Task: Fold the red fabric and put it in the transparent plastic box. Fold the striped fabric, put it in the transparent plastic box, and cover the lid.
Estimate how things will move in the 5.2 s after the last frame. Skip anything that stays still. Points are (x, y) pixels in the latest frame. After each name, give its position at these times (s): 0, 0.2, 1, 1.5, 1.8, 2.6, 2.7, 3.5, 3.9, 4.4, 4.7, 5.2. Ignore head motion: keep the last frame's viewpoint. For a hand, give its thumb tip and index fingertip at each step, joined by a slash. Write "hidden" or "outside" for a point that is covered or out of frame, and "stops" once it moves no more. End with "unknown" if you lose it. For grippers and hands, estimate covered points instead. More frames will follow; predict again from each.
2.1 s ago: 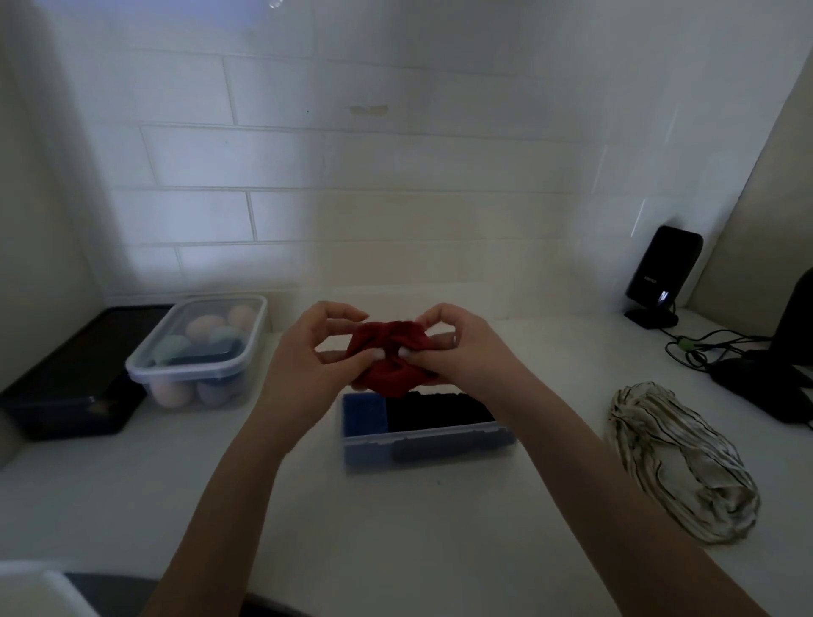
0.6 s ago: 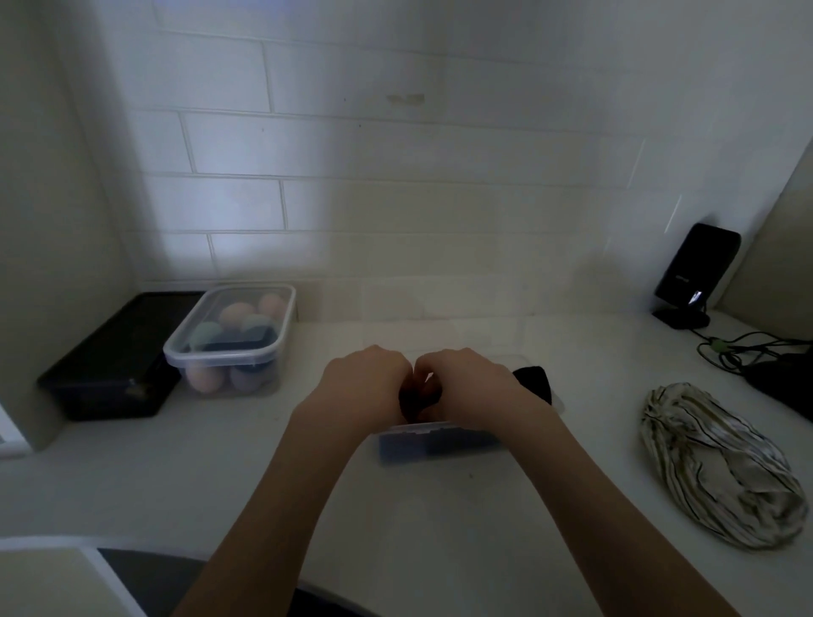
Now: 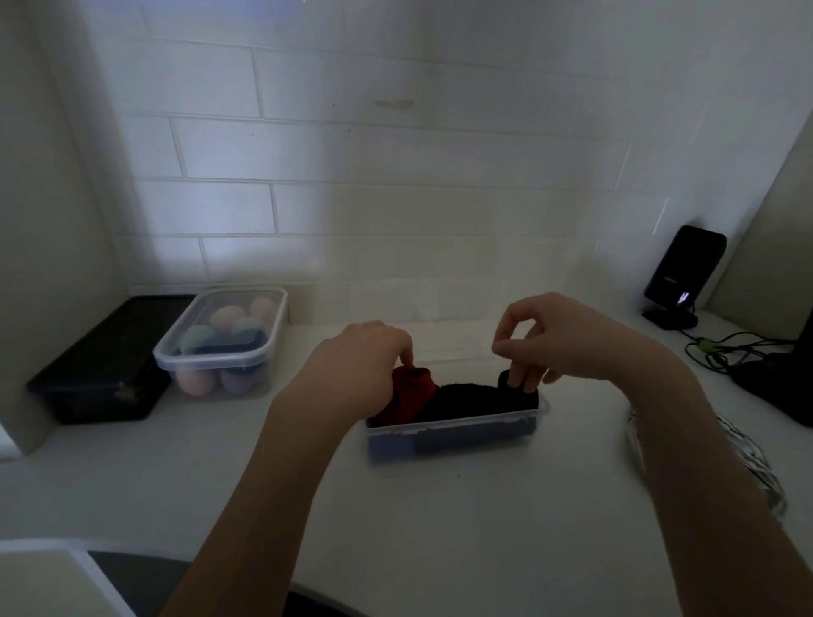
red fabric: (403, 396) (410, 398) (424, 405) hidden hidden (381, 374) stops
striped fabric: (750, 461) (750, 461) (750, 461) (750, 461) (750, 461) (576, 325) (563, 322) (556, 257) (566, 258) (569, 280) (554, 267) (536, 281)
left hand: (381, 380)/(413, 355) (404, 382)/(422, 367) (410, 369)/(444, 383) (423, 378)/(457, 389) (430, 382)/(455, 398) (540, 329)/(546, 294) (535, 321)/(527, 302) (517, 242)/(523, 211) (534, 233)/(553, 235) (558, 280)/(552, 247) (540, 241)/(537, 247) (519, 275)/(529, 255)
right hand: (490, 345)/(496, 351) (486, 350)/(485, 357) (477, 381)/(490, 394) (500, 352)/(483, 358) (624, 389)/(631, 353) (537, 299)/(523, 255) (535, 295)/(526, 259) (564, 263)/(542, 258) (558, 256)/(550, 244) (568, 261)/(570, 256) (546, 232)/(553, 215) (501, 286)/(514, 256)

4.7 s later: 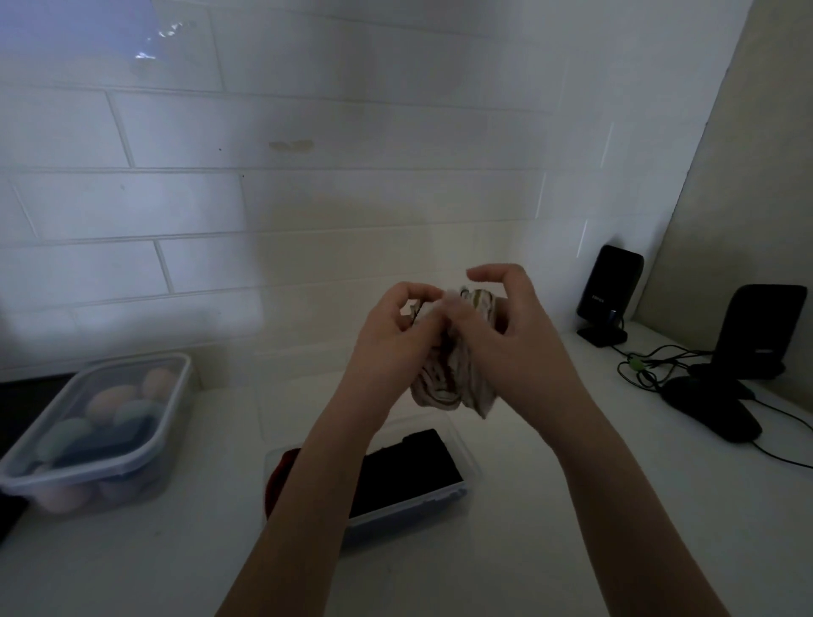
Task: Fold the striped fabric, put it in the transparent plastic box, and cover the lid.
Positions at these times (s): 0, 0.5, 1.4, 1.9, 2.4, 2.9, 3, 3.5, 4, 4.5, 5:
striped fabric: (452, 354) (434, 371) (408, 444) (397, 461) (395, 462) (382, 462) (379, 464) (379, 465) (368, 466) (367, 469) (365, 453)
left hand: (453, 297)/(451, 303) (432, 339)/(442, 314) (355, 433)/(372, 431) (347, 444)/(376, 436) (407, 485)/(398, 463) (376, 468)/(378, 435) (365, 465)/(370, 450) (352, 483)/(367, 471) (320, 468)/(352, 458) (338, 458)/(352, 452) (332, 441)/(344, 439)
right hand: (455, 292)/(463, 270) (414, 352)/(431, 310) (422, 420)/(428, 391) (431, 431)/(406, 429) (409, 461)/(397, 439) (397, 448)/(391, 431) (394, 445)/(392, 434) (387, 445)/(365, 424) (389, 453)/(363, 442) (364, 466)/(353, 455) (372, 450)/(363, 450)

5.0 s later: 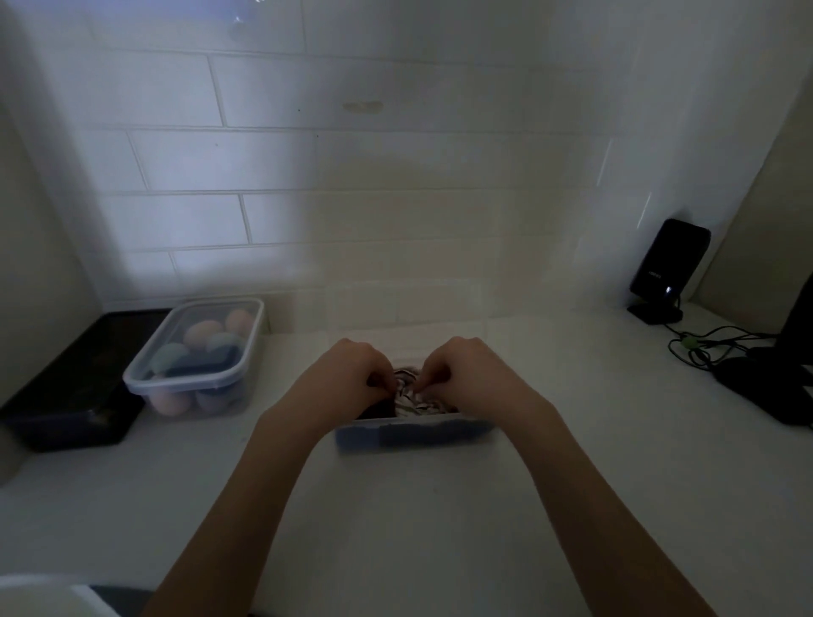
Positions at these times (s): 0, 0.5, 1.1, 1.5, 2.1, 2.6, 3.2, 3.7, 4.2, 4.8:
striped fabric: (417, 393) (436, 384) (436, 384) (432, 384) (417, 394) stops
transparent plastic box with hinged lid: (414, 415) (414, 415) (414, 410) (415, 411) (410, 416) (410, 417) (409, 399) (418, 401) (413, 397) (409, 403)
left hand: (388, 381)/(397, 380) (335, 333)/(346, 315) (351, 337)/(352, 325) (308, 320)/(346, 334) (353, 379)/(366, 391) (381, 424)/(380, 416) (363, 376)/(361, 373) (385, 356)/(377, 350) (369, 353)/(368, 350) (377, 359)/(353, 346)
right hand: (423, 392)/(414, 391) (465, 323)/(456, 296) (474, 340)/(486, 309) (459, 384)/(458, 367) (499, 364)/(465, 368) (463, 391)/(463, 344) (485, 342)/(461, 340) (486, 346)/(488, 354) (468, 349)/(476, 357) (470, 347)/(462, 344)

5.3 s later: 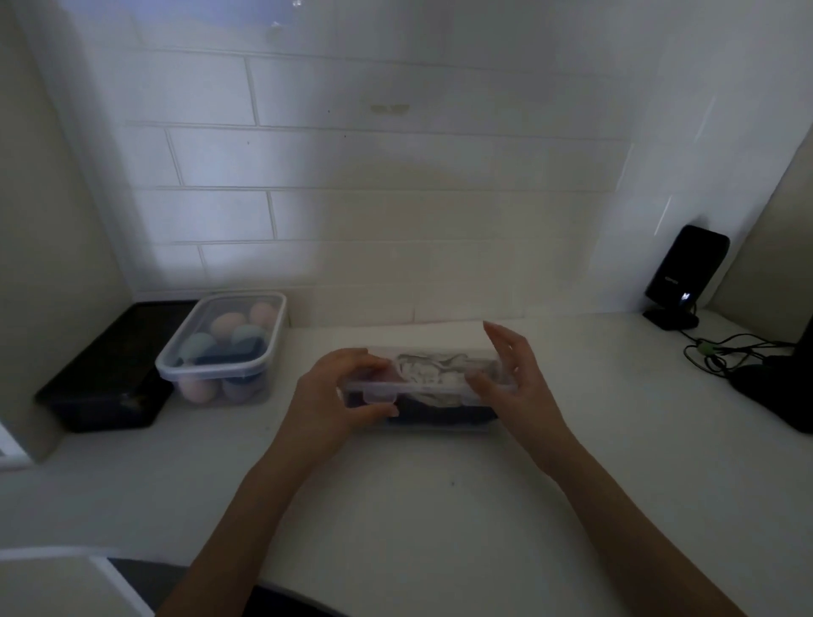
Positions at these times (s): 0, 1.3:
transparent plastic box with hinged lid: (426, 389) (350, 326)
left hand: (396, 411)/(387, 366) (321, 361)/(321, 337)
right hand: (462, 372)/(480, 325) (390, 331)/(393, 308)

